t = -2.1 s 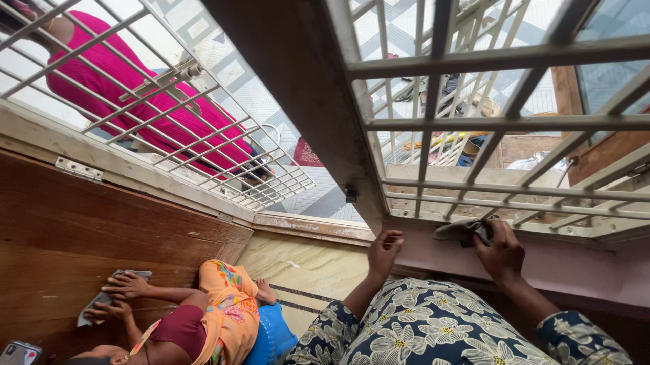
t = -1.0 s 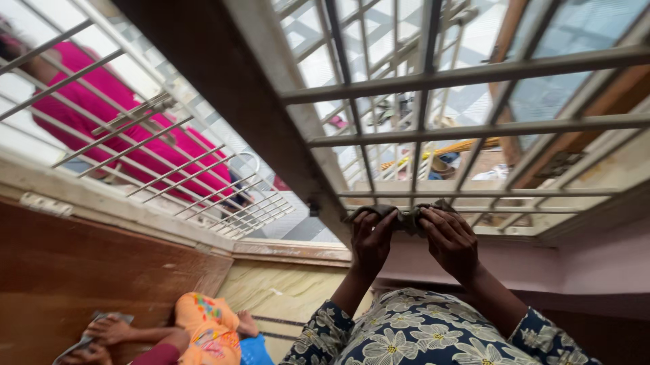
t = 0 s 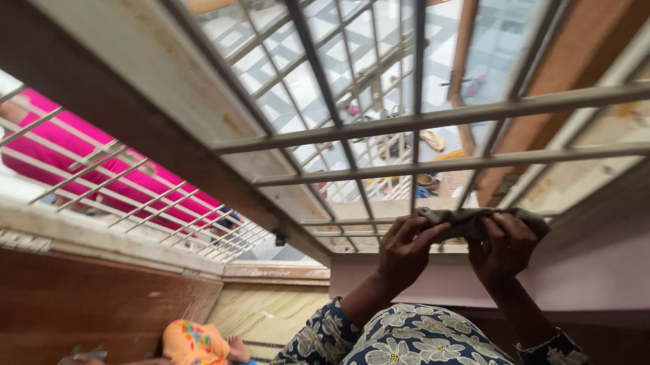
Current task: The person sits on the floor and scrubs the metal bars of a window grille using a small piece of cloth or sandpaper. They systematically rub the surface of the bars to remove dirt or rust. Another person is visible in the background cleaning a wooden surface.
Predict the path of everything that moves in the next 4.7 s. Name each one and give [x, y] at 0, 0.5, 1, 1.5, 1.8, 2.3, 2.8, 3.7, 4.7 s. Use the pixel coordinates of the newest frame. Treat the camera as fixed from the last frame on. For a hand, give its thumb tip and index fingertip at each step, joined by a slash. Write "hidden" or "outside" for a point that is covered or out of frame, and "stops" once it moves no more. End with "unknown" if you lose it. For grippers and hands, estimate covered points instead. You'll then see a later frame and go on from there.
small dark grey cloth: [469, 222] [295, 233] [379, 227] [532, 217] [573, 186] [332, 176] [285, 136] [582, 137] [308, 174]
left hand: [433, 233]/[446, 223] [280, 248]/[274, 234] [375, 234]/[374, 223] [519, 233]/[535, 220] [544, 216]/[582, 203] [301, 188]/[308, 171] [268, 145]/[253, 127] [570, 175]/[589, 162] [278, 194]/[282, 188]
right hand: [469, 223]/[485, 217] [315, 237]/[304, 229] [399, 235]/[387, 223] [546, 221]/[542, 219] [584, 187]/[588, 185] [350, 178]/[345, 170] [308, 152]/[295, 131] [566, 157]/[608, 136] [331, 188]/[319, 182]

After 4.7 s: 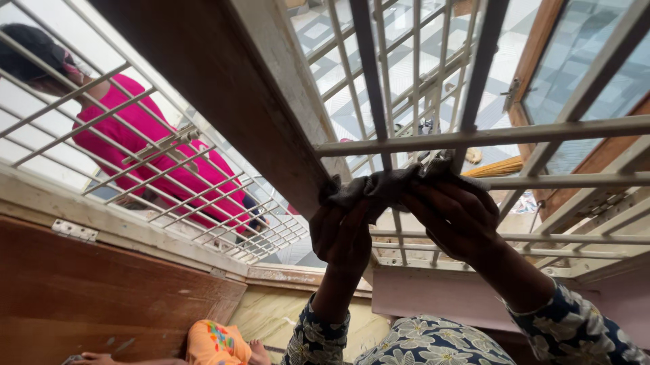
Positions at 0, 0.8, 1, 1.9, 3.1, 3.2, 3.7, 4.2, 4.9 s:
small dark grey cloth: [391, 188] outside outside [604, 223] [549, 229] [552, 249] [532, 200] [497, 223] [445, 187]
left hand: [357, 206]/[363, 201] outside outside [601, 247]/[606, 213] [566, 282]/[534, 230] [555, 311]/[527, 258] [548, 228]/[521, 186] [514, 263]/[483, 217] [482, 250]/[436, 185]
right hand: [414, 203]/[406, 196] outside outside [614, 235]/[626, 220] [562, 245]/[574, 231] [569, 258]/[579, 243] [531, 199]/[546, 170] [501, 241]/[510, 217] [448, 204]/[451, 179]

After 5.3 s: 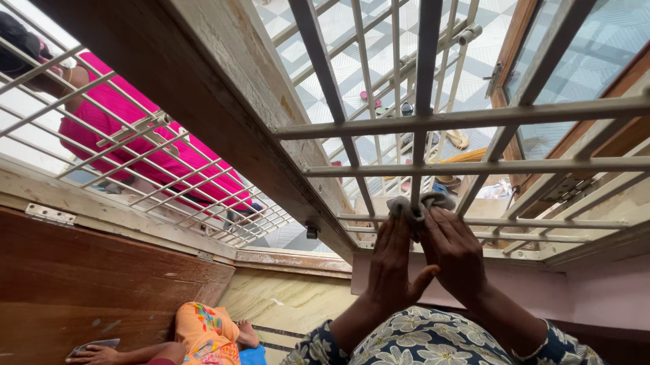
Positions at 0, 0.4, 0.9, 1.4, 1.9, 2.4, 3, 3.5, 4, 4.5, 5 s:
small dark grey cloth: [417, 210] [368, 194] [374, 199] [339, 216] [304, 191] [338, 229] [544, 227] [584, 228] [419, 230] [335, 227] [443, 226]
left hand: [434, 269]/[402, 217] [372, 237]/[339, 189] [379, 223]/[363, 192] [357, 256]/[303, 233] [325, 228]/[293, 199] [355, 253]/[342, 230] [528, 245]/[550, 234] [568, 244]/[602, 236] [416, 245]/[427, 237] [336, 243]/[337, 236] [443, 239]/[453, 231]
right hand: [423, 235]/[430, 213] [373, 218]/[381, 183] [373, 214]/[375, 186] [356, 239]/[352, 219] [318, 219]/[309, 205] [358, 247]/[353, 236] [553, 245]/[562, 238] [603, 242]/[609, 238] [438, 243]/[436, 235] [357, 243]/[346, 233] [464, 239]/[464, 231]

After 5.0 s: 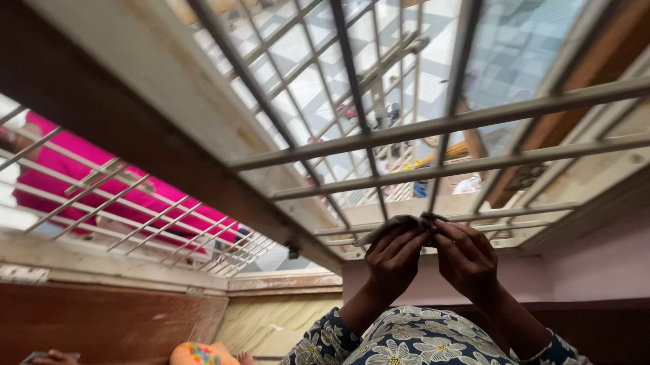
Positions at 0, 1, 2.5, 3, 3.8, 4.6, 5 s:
small dark grey cloth: [416, 227] [612, 192] [339, 265] [392, 260] [555, 236] [367, 256] [340, 263]
left hand: [418, 240]/[425, 231] [617, 236]/[649, 188] [330, 273]/[324, 258] [381, 259]/[384, 245] [539, 241]/[562, 222] [355, 259]/[361, 247] [325, 266]/[331, 257]
right hand: [438, 236]/[437, 229] [611, 207]/[638, 192] [356, 270]/[346, 263] [405, 260]/[398, 253] [559, 241]/[561, 233] [381, 259]/[374, 253] [353, 265]/[347, 261]

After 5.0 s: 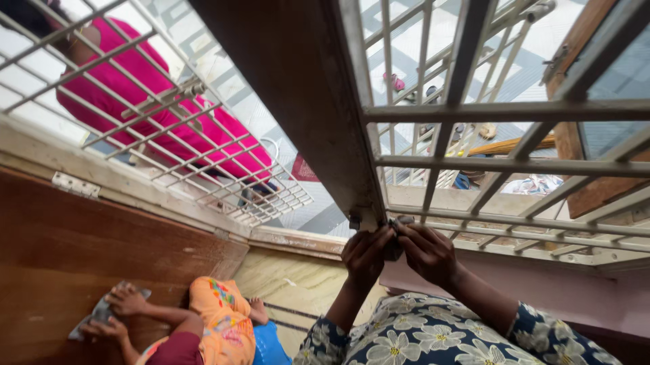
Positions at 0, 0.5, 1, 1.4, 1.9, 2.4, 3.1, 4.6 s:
small dark grey cloth: [394, 237] [437, 227] [603, 249] outside [541, 237] [395, 221] [378, 232] [559, 276]
left hand: [380, 236]/[390, 229] [424, 223]/[432, 212] [600, 249]/[618, 231] outside [526, 240]/[536, 236] [386, 231]/[390, 229] [381, 254]/[381, 234] [545, 271]/[566, 261]
right hand: [405, 241]/[400, 237] [451, 240]/[445, 231] [624, 258]/[625, 251] outside [545, 250]/[547, 230] [412, 234]/[398, 217] [382, 250]/[376, 242] [560, 286]/[558, 272]

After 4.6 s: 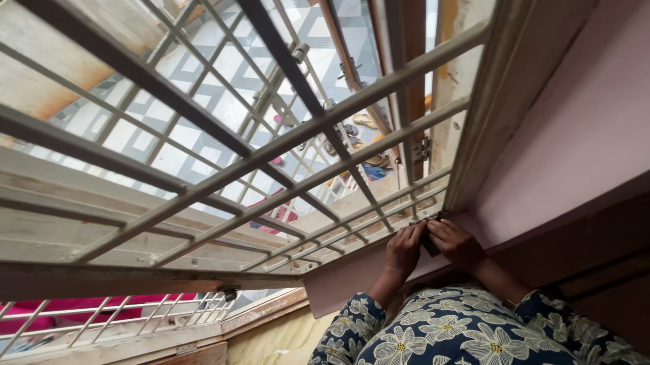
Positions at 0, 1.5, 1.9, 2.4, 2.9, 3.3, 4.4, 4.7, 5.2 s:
small dark grey cloth: [430, 233] [450, 216] [416, 241] [338, 286] [274, 304] [214, 291] [322, 276] [369, 261] [460, 224]
left hand: [416, 236]/[423, 220] [440, 239]/[449, 214] [405, 258]/[406, 235] [333, 296]/[318, 279] [285, 316]/[270, 304] [236, 309]/[217, 291] [342, 295]/[322, 279] [370, 282]/[363, 259] [455, 247]/[461, 239]
right hand: [438, 240]/[430, 229] [456, 241]/[457, 215] [427, 254]/[422, 230] [355, 279]/[338, 268] [287, 308]/[268, 292] [241, 306]/[227, 287] [345, 279]/[333, 273] [378, 270]/[376, 258] [473, 242]/[469, 220]

